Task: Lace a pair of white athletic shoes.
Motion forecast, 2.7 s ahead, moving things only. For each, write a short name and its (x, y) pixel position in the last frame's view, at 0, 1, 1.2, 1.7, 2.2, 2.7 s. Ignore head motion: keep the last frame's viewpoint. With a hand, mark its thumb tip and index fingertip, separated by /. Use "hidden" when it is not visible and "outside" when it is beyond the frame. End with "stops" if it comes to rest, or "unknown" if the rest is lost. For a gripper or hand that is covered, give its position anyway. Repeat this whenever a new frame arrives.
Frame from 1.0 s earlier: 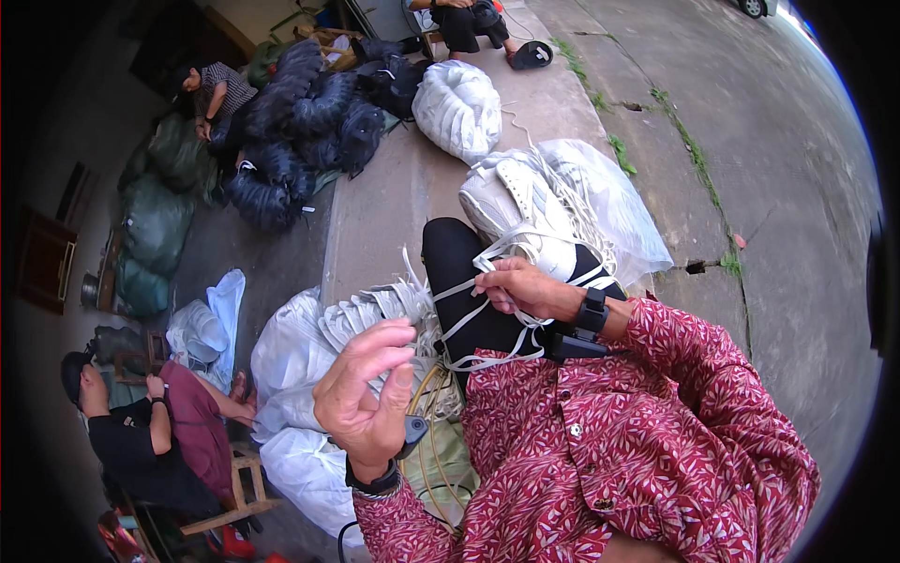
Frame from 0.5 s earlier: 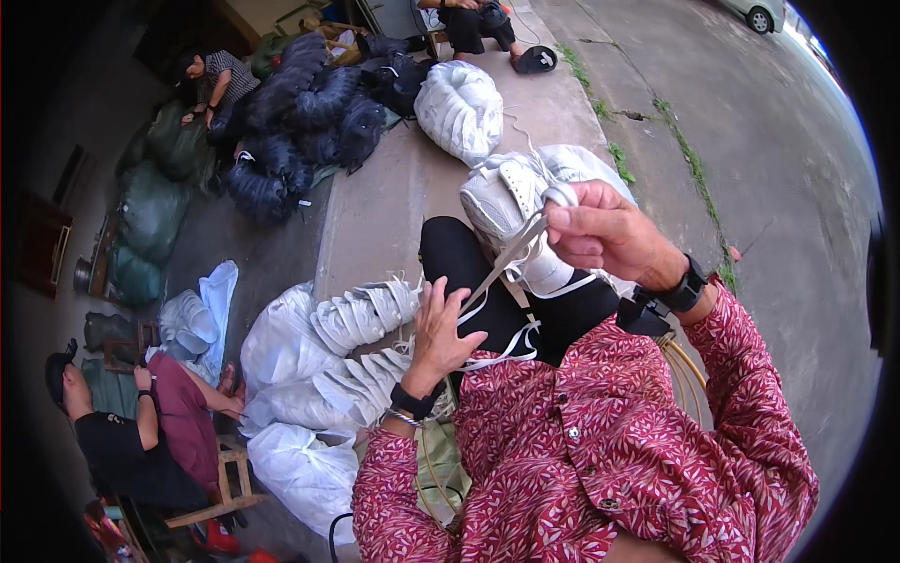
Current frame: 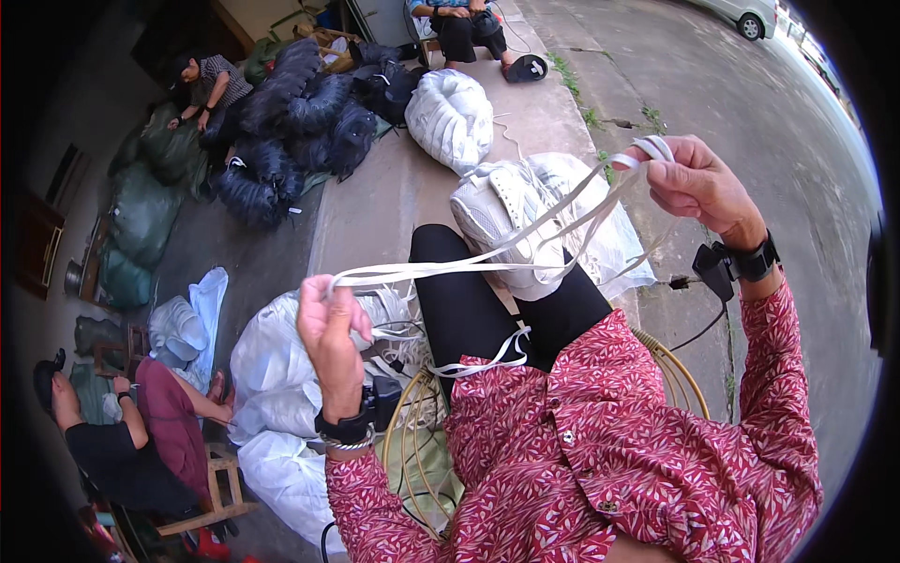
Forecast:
white shoelaces: (492, 258) (613, 249) (569, 297) (545, 312) stops
left hand: (342, 288)/(340, 286) (459, 331)/(461, 323) (436, 349)/(435, 340) (505, 265)/(483, 261) (495, 249)/(507, 249) (508, 234)/(510, 222)
right hand: (661, 159)/(632, 166) (751, 179)/(747, 193) (705, 225)/(702, 234) (540, 211)/(534, 193) (505, 191)/(507, 168) (548, 192)/(531, 175)

